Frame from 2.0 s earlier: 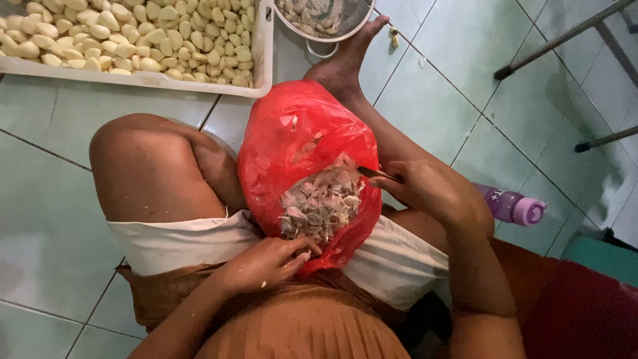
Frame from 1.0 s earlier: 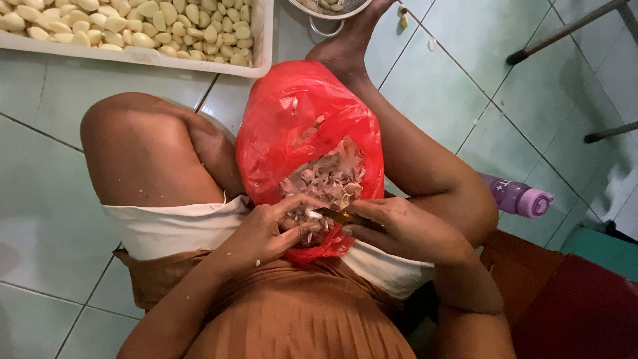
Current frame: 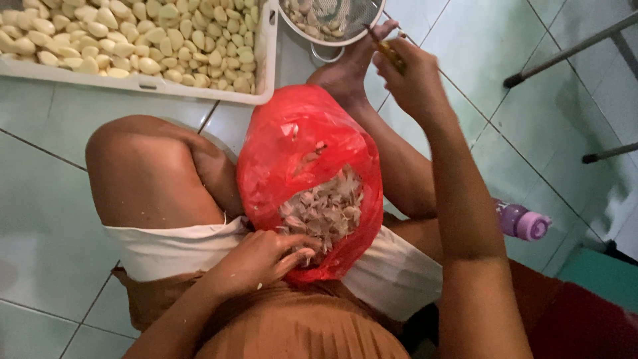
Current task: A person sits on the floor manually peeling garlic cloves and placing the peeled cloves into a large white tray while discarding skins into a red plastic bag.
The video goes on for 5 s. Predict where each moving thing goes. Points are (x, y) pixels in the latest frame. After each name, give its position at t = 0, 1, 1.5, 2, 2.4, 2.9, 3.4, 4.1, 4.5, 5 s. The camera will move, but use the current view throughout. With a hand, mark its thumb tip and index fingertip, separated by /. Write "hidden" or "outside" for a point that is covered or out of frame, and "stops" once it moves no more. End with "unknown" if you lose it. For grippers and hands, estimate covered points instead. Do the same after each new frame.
small yellow-handled knife: (386, 50) (422, 63) (347, 263) (351, 269) (343, 297) (341, 281) (333, 282) stops
garlic clove: hidden (386, 60) (318, 258) (305, 255) (302, 254) (311, 262) (306, 259) (304, 259) (307, 261) (311, 260)
left hand: (309, 255)/(318, 245) (300, 246)/(301, 238) (303, 268)/(315, 250) (296, 270)/(309, 249) (296, 268)/(308, 247) (310, 268)/(310, 252) (297, 272)/(304, 253) (294, 273)/(299, 258) (290, 281)/(300, 255) (299, 277)/(305, 248)
right hand: (378, 57)/(387, 66) (385, 65)/(383, 62) (336, 265)/(332, 259) (349, 281)/(335, 248) (325, 292)/(318, 257) (315, 276)/(321, 258) (329, 293)/(318, 253) (317, 291)/(318, 263) (313, 289)/(312, 262) (319, 281)/(316, 259)

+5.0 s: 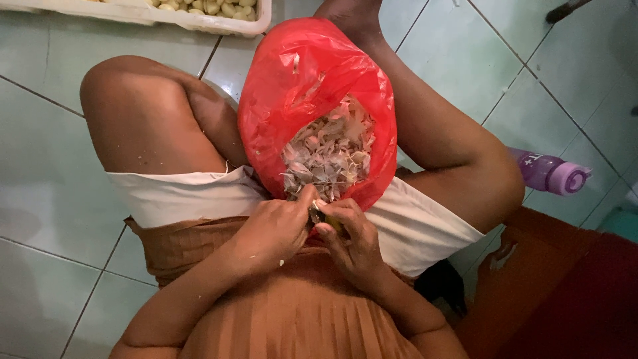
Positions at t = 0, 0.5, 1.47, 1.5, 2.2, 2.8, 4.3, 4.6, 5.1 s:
small yellow-handled knife: (332, 223) (329, 215) (335, 229) (335, 229) (335, 224) (351, 216) (375, 210) (376, 218) (366, 232)
garlic clove: (316, 207) (323, 206) (321, 210) (321, 210) (322, 201) (323, 202) (322, 209) (321, 212) (328, 216)
left hand: (303, 225)/(309, 196) (309, 225)/(313, 190) (307, 225)/(310, 207) (307, 226)/(310, 206) (309, 221)/(312, 201) (308, 223)/(313, 201) (311, 218)/(333, 190) (308, 222)/(331, 190) (309, 223)/(328, 203)
right hand: (322, 225)/(318, 202) (336, 219)/(324, 203) (334, 238)/(335, 213) (334, 240)/(336, 214) (328, 230)/(325, 209) (333, 210)/(327, 198) (350, 199)/(353, 197) (351, 203)/(342, 195) (332, 226)/(335, 208)

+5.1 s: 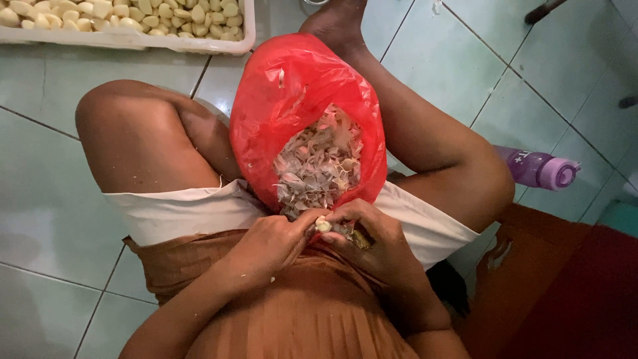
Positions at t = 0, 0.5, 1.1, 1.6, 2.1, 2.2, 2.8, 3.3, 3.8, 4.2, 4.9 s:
small yellow-handled knife: (359, 238) (356, 236) (353, 238) (348, 245) (355, 240) (359, 229) (330, 233) (329, 227) (334, 237) (331, 236) (346, 219)
garlic clove: (322, 224) (317, 223) (313, 225) (313, 229) (315, 226) (311, 226) stops
left hand: (304, 233)/(322, 212) (299, 233)/(322, 198) (297, 239)/(321, 198) (298, 243)/(322, 198) (302, 239)/(319, 211) (299, 239)/(317, 212) (298, 232)/(309, 212) (299, 233)/(310, 209) (297, 238)/(302, 213) (298, 235)/(304, 213) (295, 236)/(311, 210)
right hand: (325, 234)/(328, 216) (319, 232)/(323, 219) (322, 227)/(321, 226) (312, 237)/(312, 224) (324, 242)/(321, 207) (376, 254)/(341, 192) (323, 242)/(314, 216) (327, 233)/(317, 215) (333, 224)/(314, 213) (335, 228)/(317, 216) (315, 223)/(314, 216)

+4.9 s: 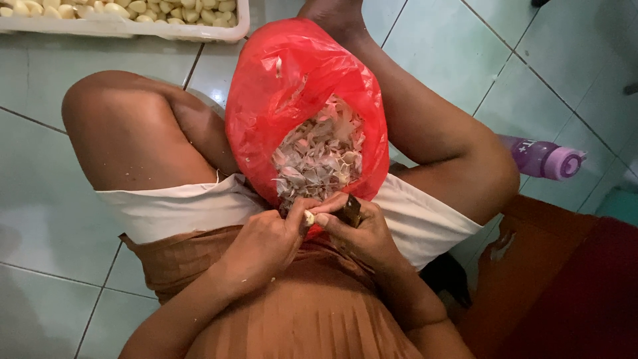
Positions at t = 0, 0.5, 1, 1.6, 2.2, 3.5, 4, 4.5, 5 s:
small yellow-handled knife: (348, 213) (346, 233) (362, 214) (362, 220) (350, 237) (348, 242) (339, 240) (332, 239) (333, 240)
garlic clove: (309, 217) (315, 204) (313, 211) (308, 226) (311, 238) (300, 240) stops
left hand: (295, 232)/(311, 205) (303, 218)/(314, 168) (307, 227)/(317, 186) (309, 245)/(311, 214) (303, 252)/(315, 234) (290, 253)/(310, 236) (288, 250)/(303, 235) stops
right hand: (316, 218)/(314, 211) (327, 211)/(321, 208) (330, 201)/(328, 199) (337, 214)/(324, 203) (320, 244)/(318, 232) (323, 250)/(308, 234) (325, 237)/(306, 223) (322, 245)/(309, 229) (325, 236)/(311, 234)

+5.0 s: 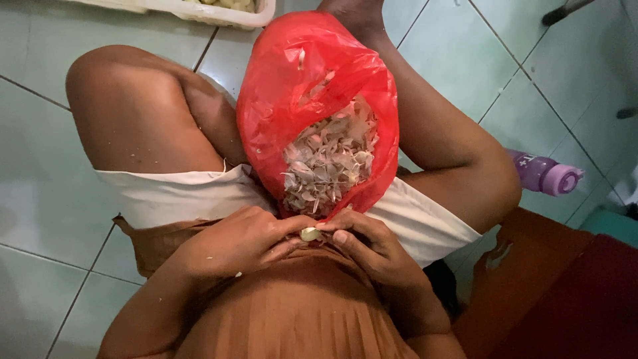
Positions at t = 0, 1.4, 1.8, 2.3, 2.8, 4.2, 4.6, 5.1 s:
small yellow-handled knife: (344, 237) (334, 236) (328, 236) (331, 237) (325, 230) (348, 242) (348, 240) (341, 237)
garlic clove: (309, 234) (302, 219) (302, 223) (302, 223) (302, 223) (301, 233) stops
left hand: (295, 244)/(308, 233) (291, 232)/(298, 215) (287, 235)/(295, 219) (293, 232)/(294, 221) (292, 234)/(298, 218) (289, 243)/(289, 231) stops
right hand: (337, 232)/(321, 230) (326, 239)/(314, 217) (332, 224)/(316, 219) (327, 243)/(314, 223) (331, 224)/(320, 219) (326, 253)/(308, 232) (327, 240)/(308, 228) (327, 234)/(308, 222)

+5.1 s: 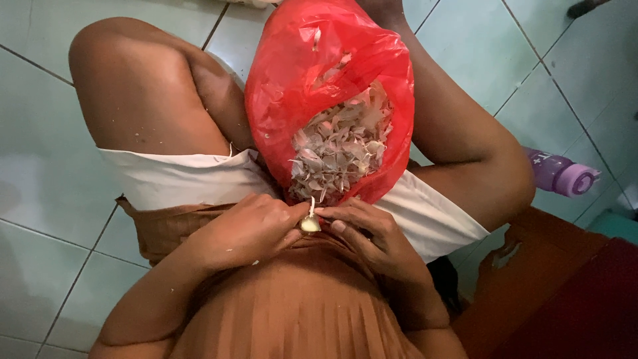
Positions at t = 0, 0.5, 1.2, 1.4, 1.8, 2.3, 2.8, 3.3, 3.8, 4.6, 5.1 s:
small yellow-handled knife: (349, 228) (332, 233) (337, 226) (333, 226) (333, 229) (332, 229) (330, 231) (326, 222) (344, 217) (360, 223) (368, 215)
garlic clove: (310, 224) (308, 225) (304, 217) (303, 217) (302, 216) (300, 213) (300, 211) (300, 208) (310, 217) (323, 200) (322, 213)
left hand: (296, 231)/(297, 223) (295, 231)/(294, 223) (290, 220)/(292, 213) (290, 221)/(292, 214) (289, 222)/(290, 215) (287, 219)/(288, 212) (286, 217)/(286, 211) (284, 214)/(289, 205) (295, 223)/(300, 214) (311, 212)/(317, 196) (311, 221)/(319, 204)
right hand: (334, 224)/(316, 212) (328, 236)/(312, 207) (323, 223)/(307, 209) (326, 220)/(308, 206) (323, 229)/(308, 206) (324, 229)/(309, 211) (327, 228)/(312, 211) (328, 215)/(313, 208) (315, 220)/(315, 203) (336, 202)/(338, 201) (343, 200)/(342, 194)

